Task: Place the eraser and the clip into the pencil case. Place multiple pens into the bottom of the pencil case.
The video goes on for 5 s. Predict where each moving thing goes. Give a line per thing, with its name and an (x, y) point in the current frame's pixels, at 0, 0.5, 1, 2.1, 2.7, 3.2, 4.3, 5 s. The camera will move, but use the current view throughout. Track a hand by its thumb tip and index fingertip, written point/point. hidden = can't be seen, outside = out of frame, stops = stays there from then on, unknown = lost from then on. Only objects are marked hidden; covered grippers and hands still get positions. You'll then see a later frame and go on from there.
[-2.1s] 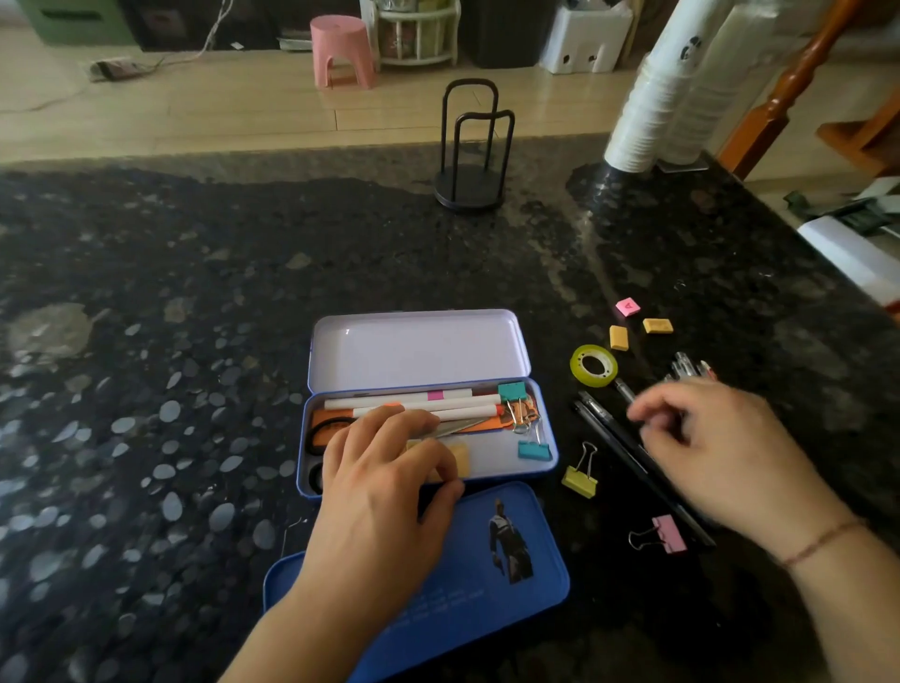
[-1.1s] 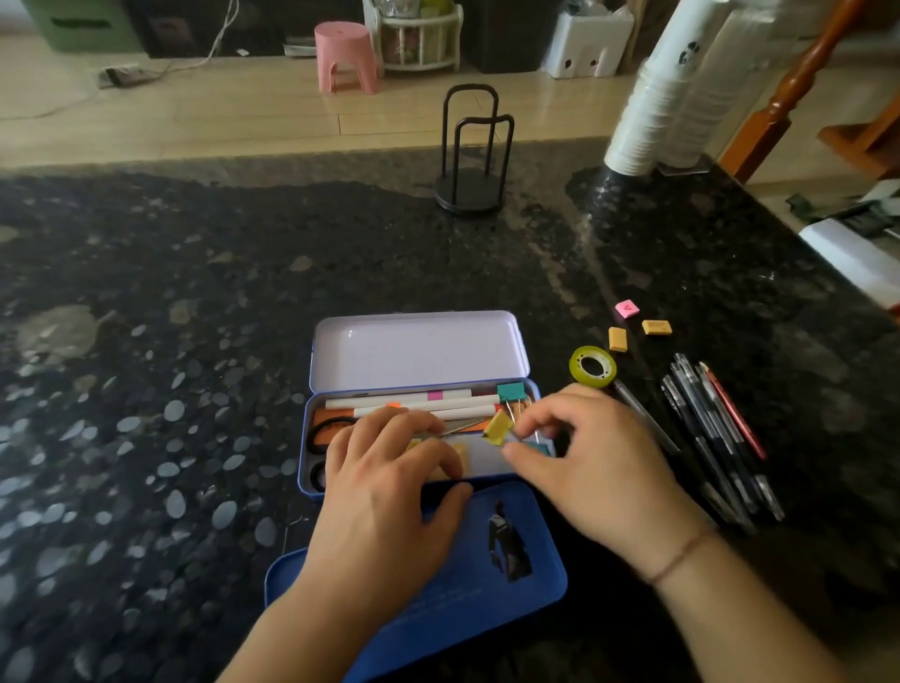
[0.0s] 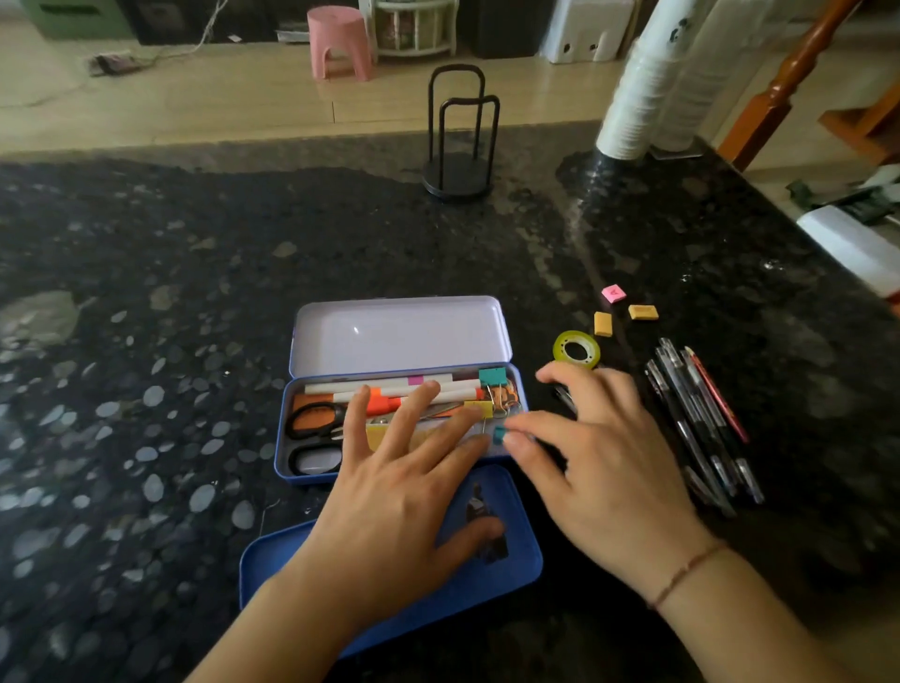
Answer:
pink binder clip: (635, 516) (637, 513) (639, 510) (443, 427) (450, 442) (465, 419) stops
blue pencil case tray: (397, 563) (397, 563) (397, 563) (397, 563) (397, 563) (397, 563) (393, 548) (474, 538)
black gel pen: (615, 454) (615, 454) (615, 454) (615, 454) (615, 454) (615, 454) (442, 506) (559, 472)
black gel pen: (583, 401) (583, 401) (583, 401) (583, 401) (583, 401) (583, 401) hidden (667, 443)
left hand: (498, 515)/(481, 437) (501, 513)/(481, 439) (474, 457)/(466, 412) (449, 475)/(454, 460) (442, 469)/(451, 455) (424, 496)/(431, 447) outside/(452, 499) (494, 648)/(457, 448)
right hand: (516, 431)/(511, 424) (573, 423)/(561, 409) (596, 527)/(592, 494) (462, 413)/(462, 406) (468, 424)/(470, 418) (512, 459)/(545, 474) (513, 458)/(523, 434) (667, 435)/(661, 439)

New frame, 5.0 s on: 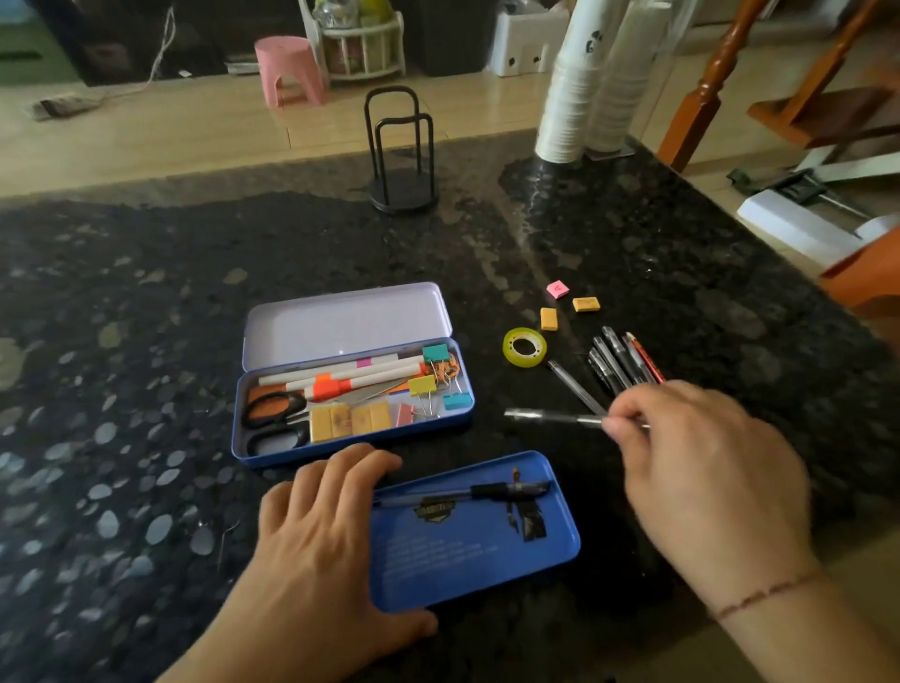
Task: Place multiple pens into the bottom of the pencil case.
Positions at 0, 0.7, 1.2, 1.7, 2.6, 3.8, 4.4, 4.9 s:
blue pencil case tray: (429, 535) (451, 531) (449, 509) (466, 506) stops
black gel pen: (584, 420) (493, 476) stops
black gel pen: (579, 391) (588, 403) (460, 509) (468, 502) (468, 502) (468, 502) hidden hidden
black gel pen: (605, 373) (605, 373) (605, 373) (614, 397) (477, 535) stops
black gel pen: hidden (620, 375) (620, 375) (620, 375) (631, 379) (472, 517) stops
black gel pen: hidden (632, 366) (632, 366) (632, 366) (632, 366) (610, 362) (491, 491) (491, 491)
black gel pen: hidden hidden hidden (649, 366) (649, 366) (649, 366) (703, 368) (649, 386)
red pencil: (648, 360) (648, 360) (648, 360) (648, 360) (648, 360) (648, 360) (710, 369) (819, 392)
left hand: (449, 637)/(404, 449) (414, 622)/(407, 440) (442, 595)/(401, 414) (447, 590)/(404, 412) (448, 582)/(402, 410) (451, 583)/(413, 410) (453, 582)/(418, 413) (467, 592)/(453, 439)
right hand: (598, 415)/(593, 420) (604, 437)/(618, 421) (524, 464)/(531, 450) (632, 425)/(643, 426) (652, 412)/(664, 399) (637, 402)/(647, 399) (677, 421)/(697, 415) (695, 423)/(669, 388)

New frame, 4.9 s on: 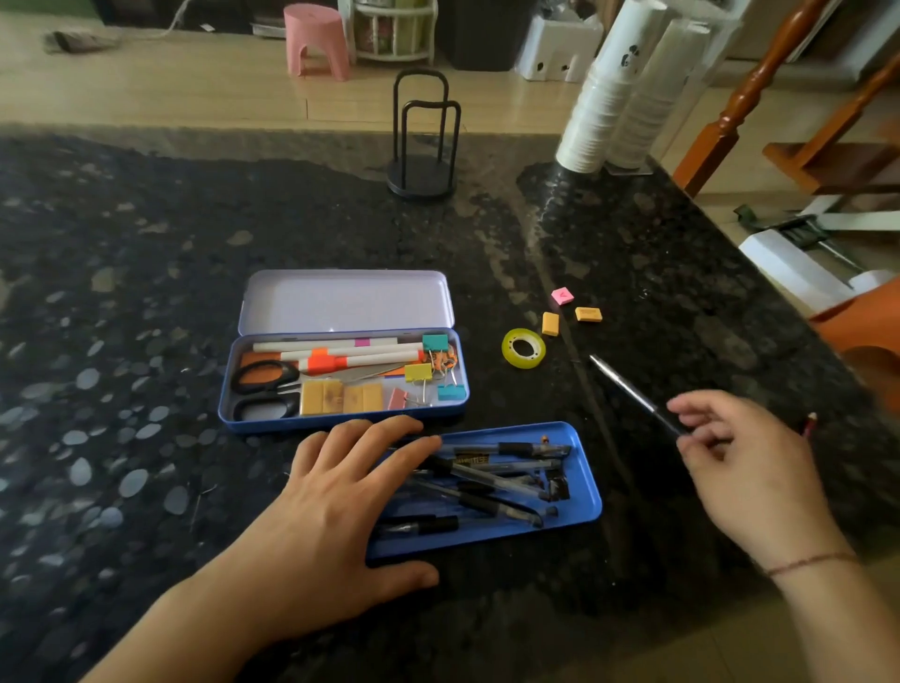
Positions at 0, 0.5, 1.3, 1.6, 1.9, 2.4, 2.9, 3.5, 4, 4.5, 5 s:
black gel pen: (492, 449) (492, 449) (492, 449) (492, 449) (492, 449) (492, 449) (453, 468) (447, 450) (392, 465) (389, 366) (493, 432)
black gel pen: (644, 401) (785, 420) (635, 383) (486, 432) (455, 452) (436, 446) (452, 440) (448, 446) stops
red pencil: (809, 427) (808, 423) (643, 399) (628, 399) stops
left hand: (444, 580)/(448, 428) (444, 566)/(445, 439) (462, 570)/(467, 434) (445, 565)/(461, 479) (397, 510)/(402, 477) (366, 464)/(373, 442) (382, 456)/(381, 443) (382, 428)/(381, 421) (422, 445)/(455, 393) (410, 423)/(403, 391) (404, 468)/(400, 459)
right hand: (683, 443)/(663, 406) (794, 463)/(798, 438) (677, 411)/(667, 379) (556, 436)/(531, 414) (513, 450)/(488, 431) (480, 442)/(480, 426) (522, 454)/(511, 443) (534, 402)/(522, 405) (465, 401)/(494, 350) (432, 449)/(414, 398) (558, 425)/(526, 417)

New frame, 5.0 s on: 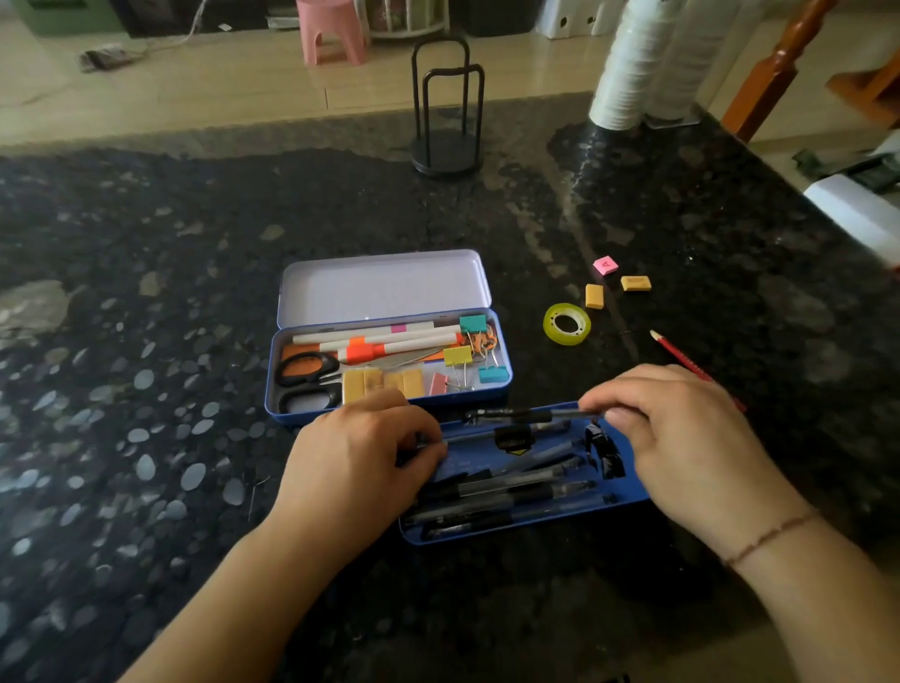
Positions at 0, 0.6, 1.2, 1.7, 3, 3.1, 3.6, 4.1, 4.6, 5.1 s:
black gel pen: (541, 414) (511, 443) (479, 449) (476, 446) (483, 434) stops
black gel pen: (506, 469) (506, 469) (506, 469) (506, 469) (500, 464) (500, 463) (502, 459) (460, 358) (520, 436) (505, 453)
left hand: (449, 454)/(444, 445) (414, 450)/(429, 430) (448, 459)/(444, 435) (438, 461)/(446, 438) (430, 452)/(425, 431) (436, 451)/(428, 430) (413, 390)/(413, 398) (470, 396)/(470, 375) (429, 452)/(445, 430) (463, 467)/(465, 455)
right hand: (610, 403)/(574, 396) (560, 418)/(550, 410) (534, 412)/(540, 408) (554, 421)/(541, 398) (574, 431)/(561, 422) (573, 432)/(563, 418) (580, 430)/(571, 427) (502, 405)/(509, 318) (568, 444)/(554, 418) (575, 459)/(559, 448)

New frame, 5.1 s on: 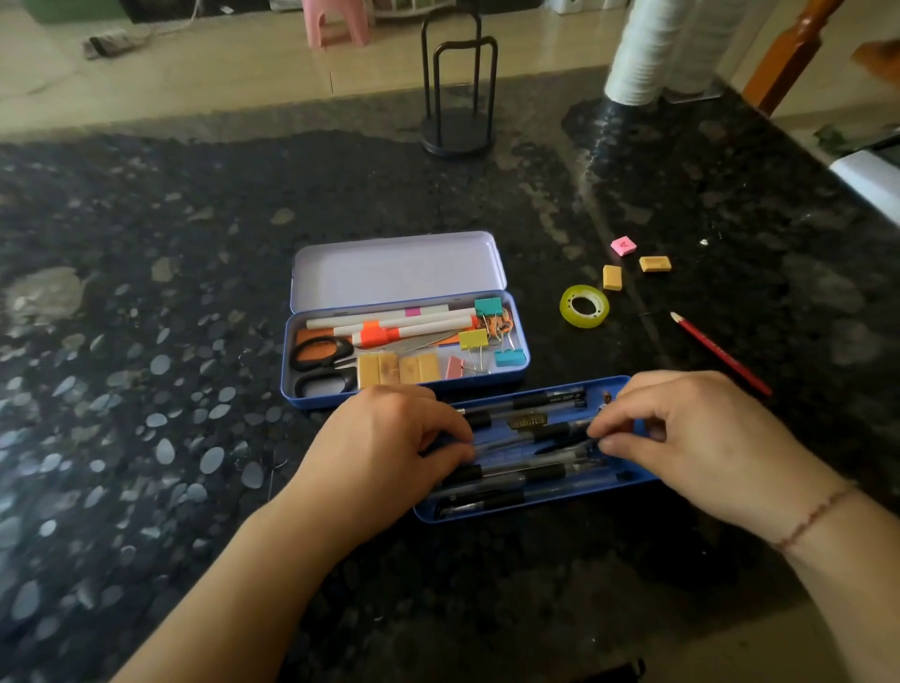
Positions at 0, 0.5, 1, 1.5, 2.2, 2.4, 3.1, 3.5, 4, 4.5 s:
black gel pen: (517, 476) (522, 463) (638, 334) (526, 384) (566, 433) (555, 430) (507, 441) stops
black gel pen: (503, 465) (503, 465) (503, 465) (503, 465) (503, 465) (503, 465) (503, 465) (562, 448) (621, 347) (432, 382)
left hand: (480, 451)/(483, 439) (460, 435)/(468, 428) (467, 408)/(478, 382) (546, 434)/(546, 414) (462, 441)/(464, 431) (463, 435)/(464, 433) (475, 458)/(473, 439) (473, 461)/(468, 444) (542, 399)/(552, 356) (484, 397)/(475, 385)
right hand: (595, 443)/(579, 432) (584, 444)/(575, 430) (714, 285)/(731, 256) (541, 382)/(558, 337) (612, 415)/(590, 402) (609, 411)/(588, 401) (554, 441)/(552, 428) (626, 443)/(619, 429) (653, 325)/(673, 247) (554, 409)/(539, 389)

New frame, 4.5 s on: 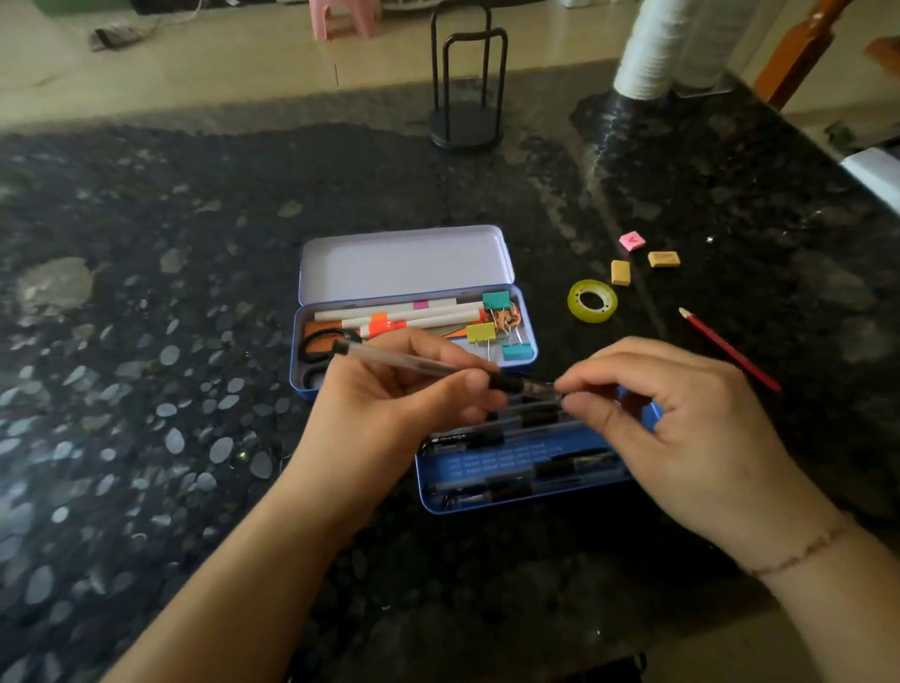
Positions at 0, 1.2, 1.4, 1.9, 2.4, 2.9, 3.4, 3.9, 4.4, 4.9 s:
black gel pen: (447, 370) (545, 432) (565, 393) (563, 434) (525, 440) stops
left hand: (495, 388)/(487, 377) (497, 474)/(502, 448) (490, 459)/(487, 453) (481, 439)/(473, 438) (484, 439)/(471, 429) (494, 452)/(480, 442) (489, 490)/(484, 467) (469, 467)/(467, 460) (474, 473)/(496, 464) (489, 493)/(507, 463)
right hand: (564, 401)/(549, 382) (604, 437)/(588, 419) (636, 417)/(629, 393) (641, 436)/(628, 420) (578, 448)/(580, 433) (595, 453)/(602, 449) (589, 468)/(609, 460) (606, 464)/(631, 467) (587, 445)/(601, 459) (595, 462)/(602, 446)

